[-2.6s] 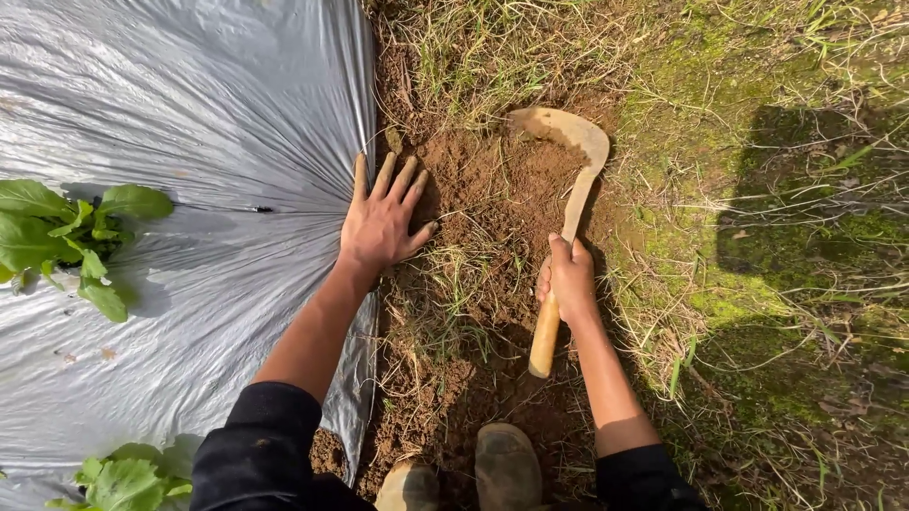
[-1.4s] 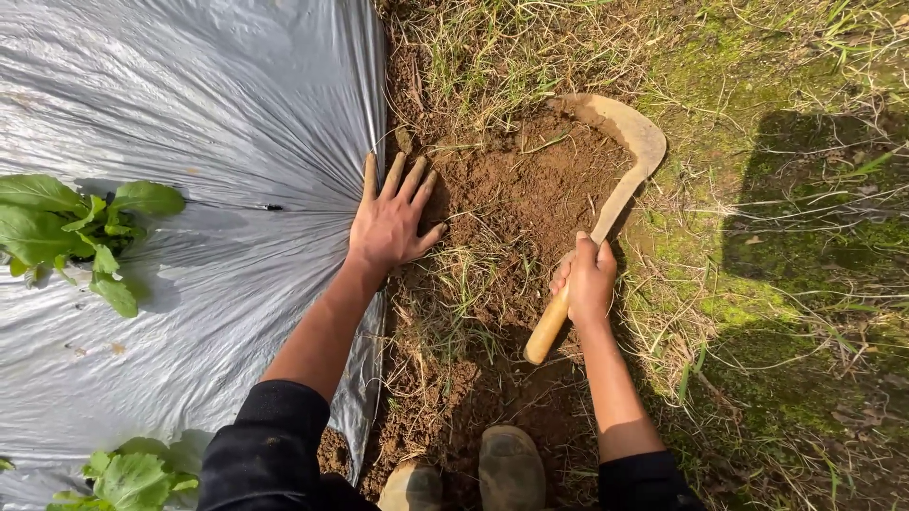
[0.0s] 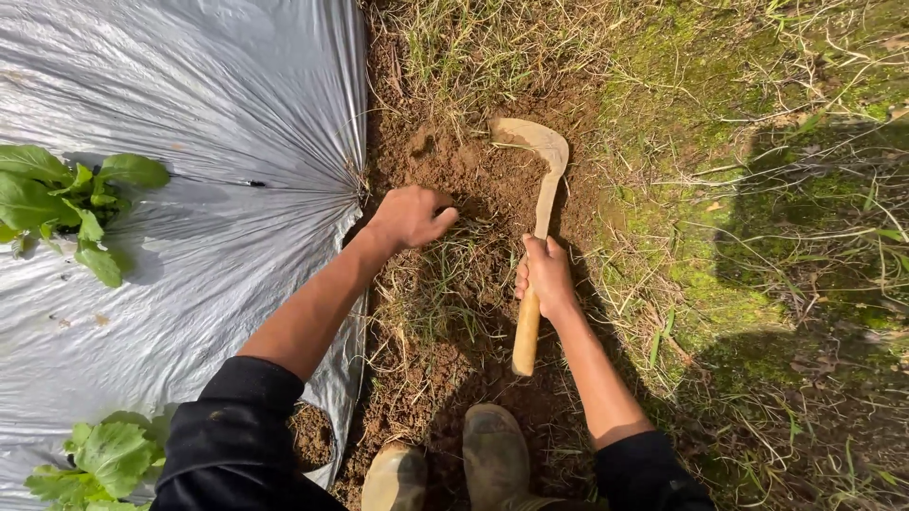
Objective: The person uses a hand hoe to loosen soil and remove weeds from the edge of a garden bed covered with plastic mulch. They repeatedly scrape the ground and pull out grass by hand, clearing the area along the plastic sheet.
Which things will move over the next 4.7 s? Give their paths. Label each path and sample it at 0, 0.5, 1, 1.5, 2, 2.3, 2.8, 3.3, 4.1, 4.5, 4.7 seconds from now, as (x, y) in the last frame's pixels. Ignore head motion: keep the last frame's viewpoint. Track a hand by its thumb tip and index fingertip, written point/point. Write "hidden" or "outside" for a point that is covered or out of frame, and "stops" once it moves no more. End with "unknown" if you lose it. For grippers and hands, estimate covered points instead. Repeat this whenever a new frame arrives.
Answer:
sickle-shaped hand hoe with wooden handle: (543, 216) (559, 252) (544, 191) (530, 178) (523, 185) (521, 184) (526, 179) (537, 181) (588, 219) (576, 239) (533, 257)
left hand: (451, 212)/(439, 219) (477, 181)/(477, 168) (451, 216)/(441, 216) (405, 203)/(409, 168) (405, 205)/(410, 167) (405, 203)/(409, 167) (407, 207)/(411, 173) (407, 205)/(413, 165) (444, 247)/(448, 217) (439, 244)/(444, 220) (442, 239)/(439, 210)
right hand: (526, 238)/(520, 246) (549, 283)/(544, 284) (524, 207)/(518, 219) (517, 198)/(510, 205) (510, 204)/(502, 219) (509, 200)/(504, 216) (515, 197)/(508, 207) (523, 199)/(518, 209) (563, 242)/(556, 240) (553, 260)/(546, 262) (521, 280)/(516, 285)

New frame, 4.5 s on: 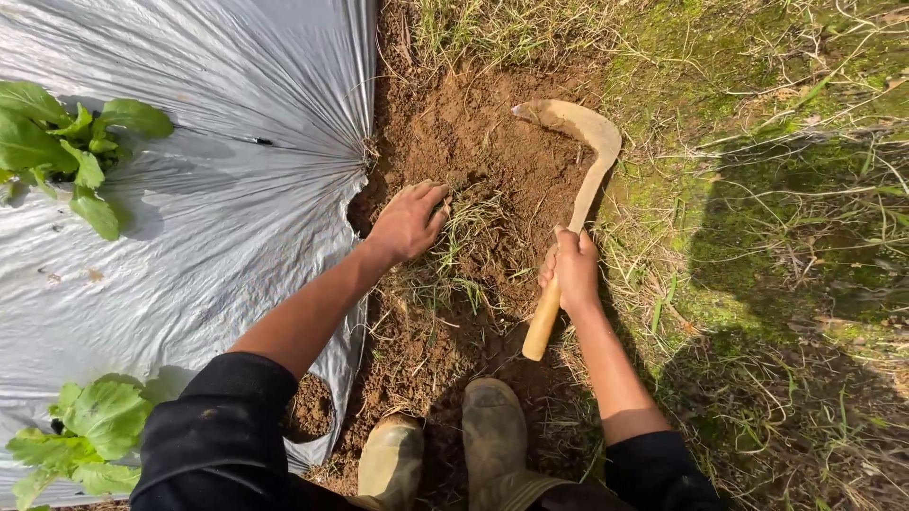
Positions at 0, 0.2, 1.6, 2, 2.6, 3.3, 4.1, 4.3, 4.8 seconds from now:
sickle-shaped hand hoe with wooden handle: (581, 210) (538, 229) (546, 222) (570, 153) (562, 232) (522, 190) (603, 135) (605, 125) (582, 149)
clump of loose grass and weeds: (454, 253) (454, 253) (445, 152) (434, 176) (463, 166) (465, 153) (475, 128) stops
left hand: (445, 213)/(449, 190) (450, 205)/(446, 178) (441, 237)/(480, 224) (414, 309)/(459, 285) (401, 184)/(471, 147) (430, 99)/(423, 94) (512, 138)/(504, 126) (504, 101)/(516, 71) (490, 84)/(477, 79)
right hand: (557, 231)/(550, 234) (526, 251)/(519, 257) (532, 247)/(528, 245) (548, 175)/(542, 175) (545, 256)/(542, 254) (516, 214)/(511, 219) (582, 153)/(575, 159) (583, 139)/(575, 148) (563, 165)/(556, 171)

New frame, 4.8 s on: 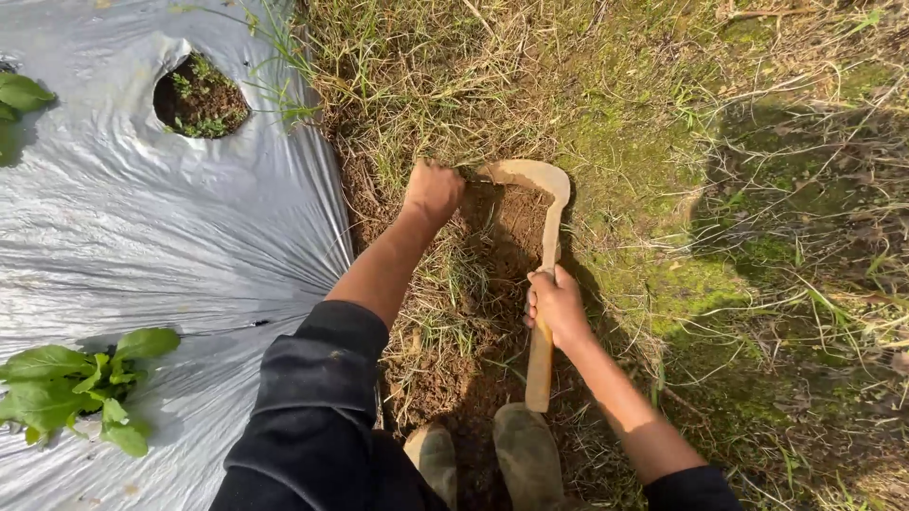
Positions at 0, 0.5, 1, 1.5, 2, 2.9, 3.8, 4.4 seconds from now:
sickle-shaped hand hoe with wooden handle: (548, 255) (531, 246) (533, 262) (536, 245) (529, 249) (534, 255) (526, 247) (537, 245)
left hand: (453, 202)/(439, 198) (444, 197)/(442, 199) (453, 190)/(449, 197) (450, 184)/(447, 198) (448, 189)/(449, 198) (454, 193)/(447, 206) (450, 192)/(447, 210) (433, 206)/(430, 219)
right hand: (534, 275)/(529, 278) (522, 258)/(512, 272) (526, 278)/(516, 285) (531, 260)/(520, 268) (521, 266)/(510, 274) (527, 268)/(518, 282) (519, 260)/(512, 277) (527, 257)/(519, 270)

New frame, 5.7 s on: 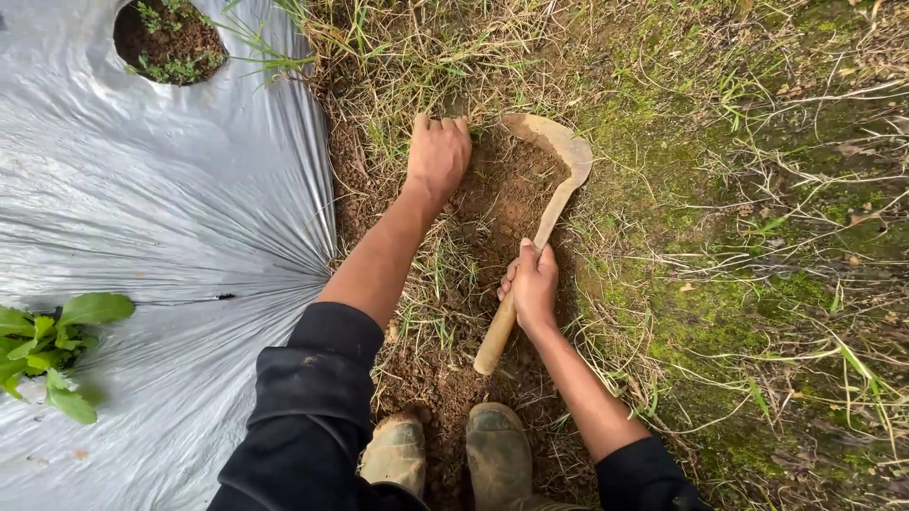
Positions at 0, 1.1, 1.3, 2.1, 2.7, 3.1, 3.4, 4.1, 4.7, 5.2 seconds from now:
sickle-shaped hand hoe with wooden handle: (544, 230) (545, 230) (544, 240) (541, 248) (564, 208) (573, 197) (561, 219) (557, 251) (539, 268) (525, 238)
left hand: (458, 143)/(453, 142) (452, 153)/(449, 167) (449, 152)/(449, 167) (450, 147)/(453, 165) (449, 145)/(446, 162) (449, 148)/(446, 164) (444, 149)/(442, 167) (450, 248)/(441, 243) (438, 187)/(403, 151) (411, 175)/(415, 192)
right hand: (527, 245)/(518, 251) (529, 246)/(519, 252) (530, 253)/(519, 258) (524, 264)/(516, 271) (535, 232)/(527, 239) (542, 221)/(533, 224) (540, 240)/(532, 248) (535, 276)/(527, 280) (518, 287)/(511, 291) (507, 257)/(499, 265)

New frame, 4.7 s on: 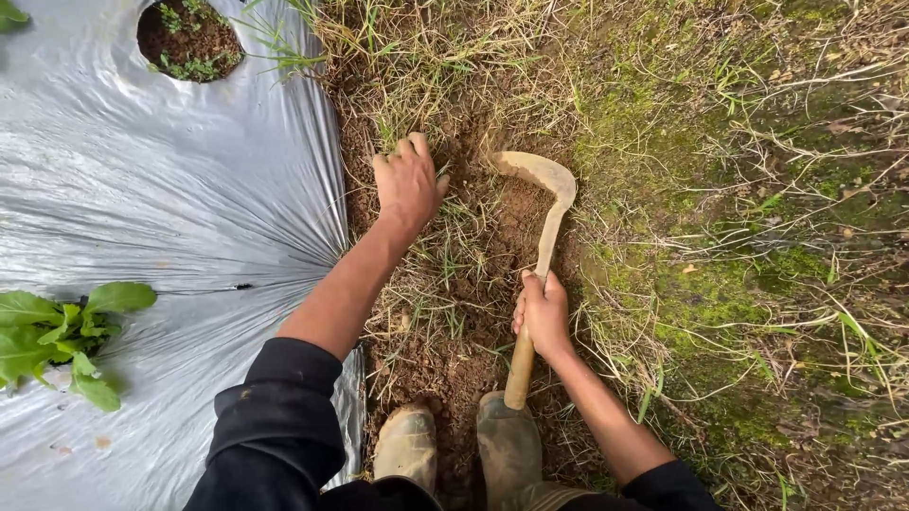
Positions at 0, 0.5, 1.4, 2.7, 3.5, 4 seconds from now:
sickle-shaped hand hoe with wooden handle: (545, 254) (532, 225) (522, 244) (518, 219) (555, 235) (533, 212)
left hand: (446, 177)/(412, 143) (419, 167)/(423, 185) (413, 158)/(418, 175) (418, 168)/(416, 183) (411, 184)/(406, 200) (493, 200)/(485, 168)
right hand: (526, 273)/(519, 277) (515, 243)/(507, 251) (517, 260)/(509, 266) (507, 238)/(502, 246) (544, 260)/(541, 260) (516, 233)/(519, 235)

